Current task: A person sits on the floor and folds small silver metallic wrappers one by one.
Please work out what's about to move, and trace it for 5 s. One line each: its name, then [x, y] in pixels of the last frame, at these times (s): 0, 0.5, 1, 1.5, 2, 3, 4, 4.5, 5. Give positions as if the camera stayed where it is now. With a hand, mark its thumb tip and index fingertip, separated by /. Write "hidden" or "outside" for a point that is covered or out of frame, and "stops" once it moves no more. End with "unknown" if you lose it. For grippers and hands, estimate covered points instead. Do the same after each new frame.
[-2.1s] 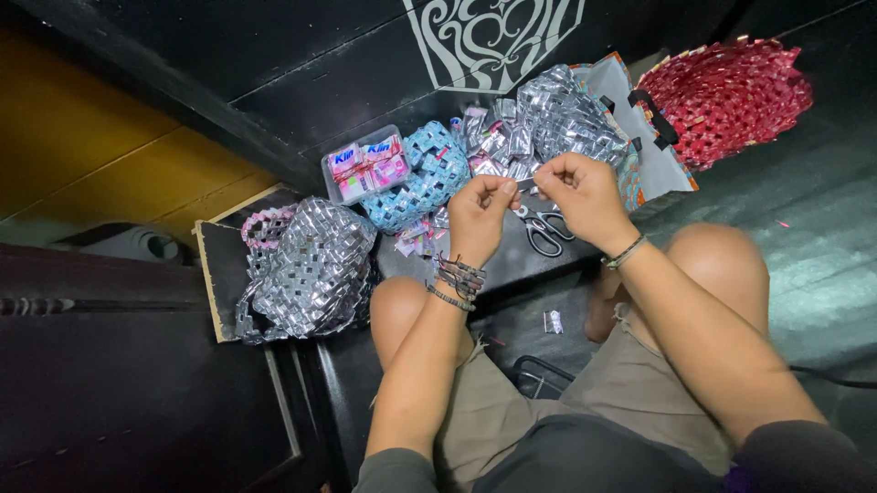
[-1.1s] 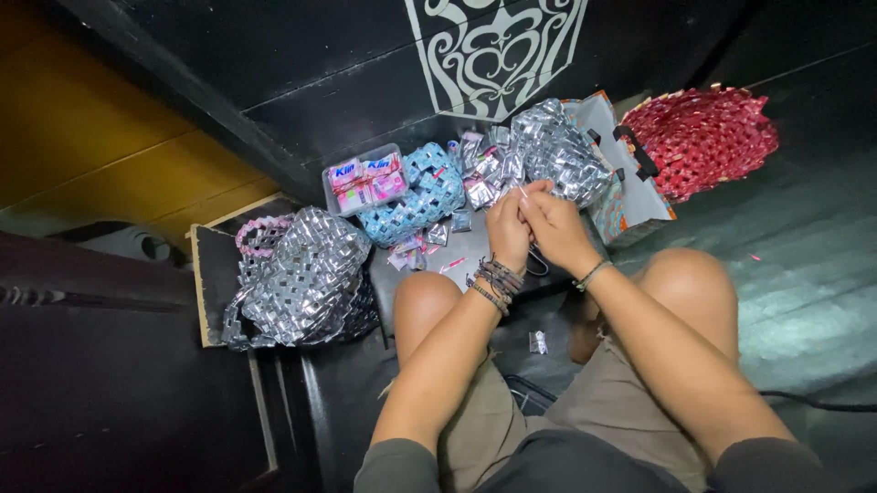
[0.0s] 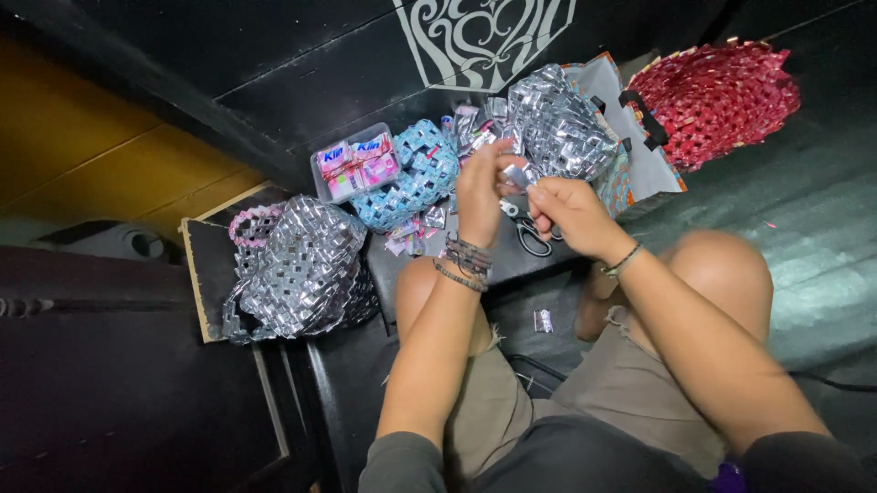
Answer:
small silver wrapper: [521, 177] [521, 178] [580, 133] hidden hidden hidden hidden hidden hidden
small silver wrapper: hidden hidden hidden hidden hidden hidden [526, 207] [522, 206] [523, 188]
left hand: [485, 149]/[508, 144] [506, 182]/[507, 175] [490, 190]/[488, 184] [494, 228]/[480, 211] [499, 214]/[485, 199] [496, 223]/[481, 208] [525, 213]/[520, 216] [518, 209]/[517, 217] [516, 200]/[516, 206]
right hand: [534, 189]/[535, 215] [534, 187]/[537, 172] [582, 140]/[583, 131] [590, 131]/[593, 118] [549, 167]/[548, 159] [535, 206]/[537, 189] [537, 217]/[541, 221] [532, 220]/[538, 210] [532, 201]/[529, 175]

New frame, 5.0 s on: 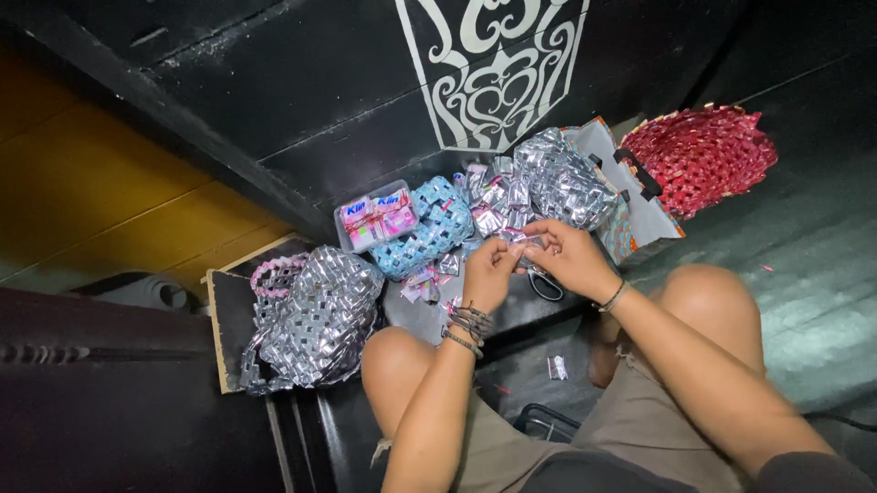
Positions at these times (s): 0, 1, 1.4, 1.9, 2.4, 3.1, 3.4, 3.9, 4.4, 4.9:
left hand: [518, 250]/[517, 256] [510, 245]/[510, 240] [502, 245]/[509, 243] [505, 243]/[511, 244] [512, 246]/[506, 243] [515, 249]/[511, 247] [509, 246]/[505, 243] [514, 251]/[511, 250] [508, 240]/[507, 235] [500, 246]/[507, 242]
right hand: [532, 251]/[528, 228] [532, 241]/[530, 230] [539, 233]/[532, 226] [536, 234]/[538, 225] [526, 243]/[530, 228] [529, 235]/[526, 243] [536, 233]/[524, 239] [525, 245]/[514, 236] [535, 234]/[518, 225] [541, 240]/[530, 239]

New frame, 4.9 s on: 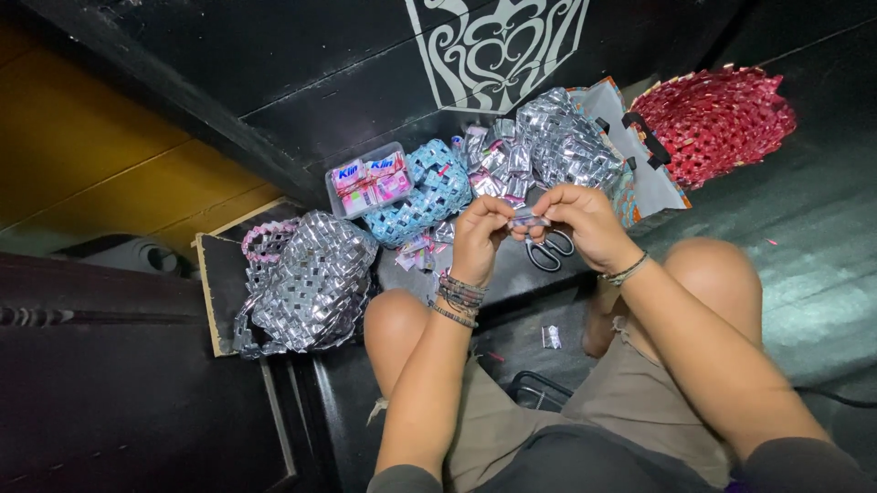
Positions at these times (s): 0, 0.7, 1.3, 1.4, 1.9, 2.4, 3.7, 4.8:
small silver wrapper: [528, 219] [528, 211] [520, 210] [521, 210] [528, 211] [526, 212] [532, 204] [528, 195]
left hand: [504, 215]/[512, 211] [516, 211]/[518, 209] [517, 211]/[520, 209] [517, 212]/[520, 209] [522, 211]/[522, 210] [514, 207]/[520, 214] [514, 196]/[522, 208] [522, 200]/[522, 202]
right hand: [548, 210]/[537, 208] [547, 211]/[534, 195] [533, 209]/[534, 200] [535, 207]/[535, 199] [538, 201]/[539, 208] [537, 199]/[535, 209] [546, 186]/[542, 201] [545, 199]/[540, 179]

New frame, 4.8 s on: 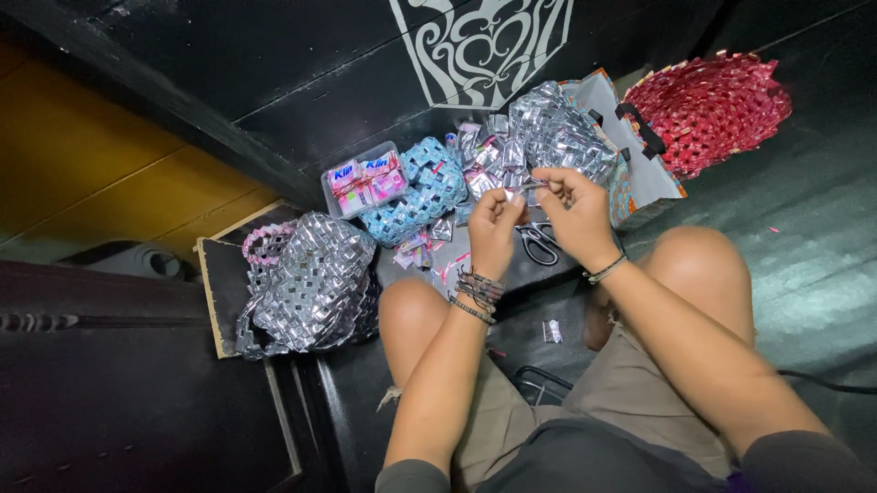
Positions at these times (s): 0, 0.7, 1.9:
small silver wrapper: [525, 190] [522, 197] [507, 207]
left hand: [519, 195]/[519, 197] [513, 210]/[516, 199] [504, 207]/[517, 205]
right hand: [541, 194]/[536, 173] [543, 194]/[543, 166] [526, 206]/[519, 193]

